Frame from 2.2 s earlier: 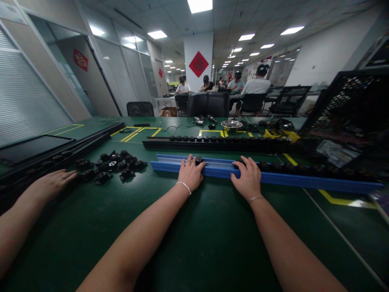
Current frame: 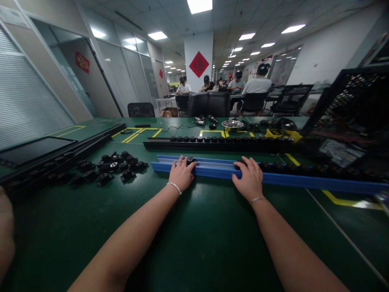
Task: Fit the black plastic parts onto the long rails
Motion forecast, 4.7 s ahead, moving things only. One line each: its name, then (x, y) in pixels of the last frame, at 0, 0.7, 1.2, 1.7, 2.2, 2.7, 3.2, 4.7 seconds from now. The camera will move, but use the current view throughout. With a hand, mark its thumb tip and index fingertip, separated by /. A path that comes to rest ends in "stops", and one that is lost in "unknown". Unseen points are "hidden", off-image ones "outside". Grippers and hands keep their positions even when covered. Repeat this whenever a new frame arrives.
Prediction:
small black plastic part: (190, 160) (186, 160) (184, 160) (181, 160) (178, 160) (175, 159) (172, 159) (158, 158)
left hand: (191, 174)/(195, 163) (188, 175)/(192, 162) (185, 175)/(190, 162) (183, 174)/(187, 162) unknown

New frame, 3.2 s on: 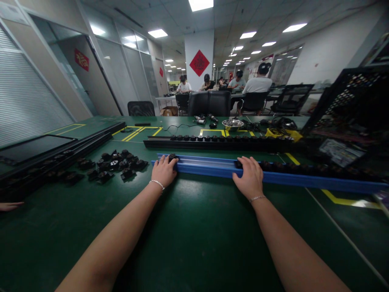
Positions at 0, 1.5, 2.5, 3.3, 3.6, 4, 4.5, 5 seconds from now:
small black plastic part: (173, 157) (158, 156) (158, 156) (152, 156) (146, 159) (139, 162) (136, 161) (134, 165)
left hand: (174, 171)/(177, 160) (163, 167)/(163, 158) (161, 167)/(166, 158) (156, 166)/(161, 158) (152, 167)/(154, 158) (145, 168)/(146, 164) (143, 168)/(144, 165) (183, 164)/(182, 154)

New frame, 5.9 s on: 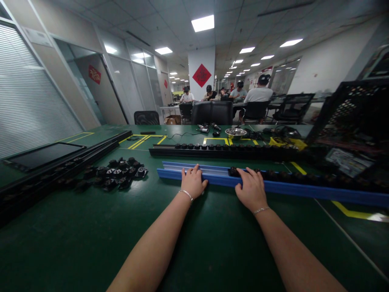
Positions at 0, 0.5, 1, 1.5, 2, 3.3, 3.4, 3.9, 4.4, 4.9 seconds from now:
small black plastic part: (233, 171) (226, 171) (220, 170) (220, 170) (217, 170) (204, 169) (204, 169) (196, 167) (192, 168) (185, 167)
left hand: (207, 181)/(202, 174) (209, 184)/(207, 170) (228, 191)/(227, 170) (225, 191)/(226, 172) (222, 189)/(223, 173) (208, 185)/(211, 170) (208, 185)/(210, 170) (199, 183)/(202, 169) (194, 182)/(197, 169) (189, 179)/(191, 168)
right hand: (241, 183)/(237, 170) (235, 184)/(231, 171) (235, 186)/(228, 168) (234, 185)/(229, 166) (233, 185)/(231, 164) (232, 186)/(226, 174) stops

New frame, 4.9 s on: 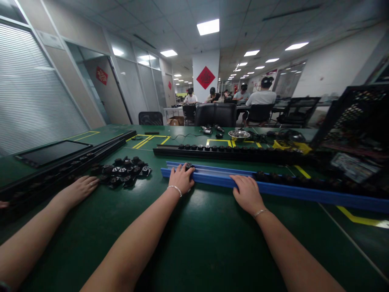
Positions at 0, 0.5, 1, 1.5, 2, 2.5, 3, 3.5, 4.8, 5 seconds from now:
small black plastic part: (188, 167) (182, 166) (173, 165) (170, 165) (167, 164) (163, 164) (152, 168) hidden (153, 171) (153, 171)
left hand: (192, 180)/(194, 169) (188, 179)/(188, 167) (179, 177)/(178, 167) (175, 176)/(175, 166) (173, 175)/(172, 166) (170, 173)/(168, 164) (158, 176)/(156, 170) (163, 172)/(161, 164) (207, 186)/(207, 172) (207, 187)/(207, 172)
right hand: (236, 187)/(230, 177) (236, 186)/(230, 177) (235, 186)/(230, 177) (236, 186)/(230, 177) (235, 186)/(230, 177) (236, 186)/(230, 177) (236, 186)/(230, 177) (236, 186)/(230, 177) (247, 179)/(253, 170) (246, 180)/(251, 170)

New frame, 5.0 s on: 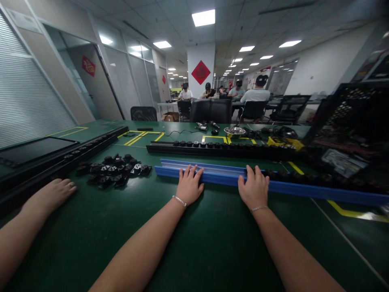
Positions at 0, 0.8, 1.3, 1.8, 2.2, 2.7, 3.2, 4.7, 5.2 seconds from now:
small black plastic part: (249, 172) (244, 172) (238, 171) (232, 170) (229, 170) (227, 170) (224, 170) (218, 168) (217, 168)
left hand: (203, 184)/(203, 170) (201, 185)/(206, 170) (201, 186)/(206, 170) (202, 186)/(208, 171) (221, 190)/(230, 177) (234, 183)/(235, 170) (232, 187)/(232, 171) (223, 185)/(225, 170) (227, 178)/(223, 169)
right hand: (242, 177)/(247, 167) (240, 178)/(248, 171) (239, 179)/(242, 171) (236, 181)/(236, 171) (235, 182)/(234, 171) (237, 183)/(236, 169) (238, 184)/(235, 172) (238, 184)/(233, 174) (236, 182)/(232, 174)

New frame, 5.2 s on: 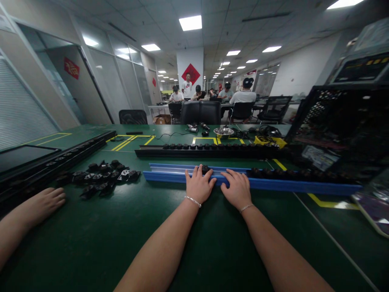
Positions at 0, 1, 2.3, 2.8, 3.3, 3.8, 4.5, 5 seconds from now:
small black plastic part: (205, 170) (197, 169) (192, 168) (190, 168) (185, 168) (180, 168) (176, 167) (172, 167)
left hand: (216, 179)/(212, 170) (206, 175)/(204, 170) (199, 173)/(200, 170) (196, 172)/(198, 170) (191, 174)/(192, 169) (186, 172)/(188, 169) (182, 170)/(183, 168) (177, 169)/(179, 169)

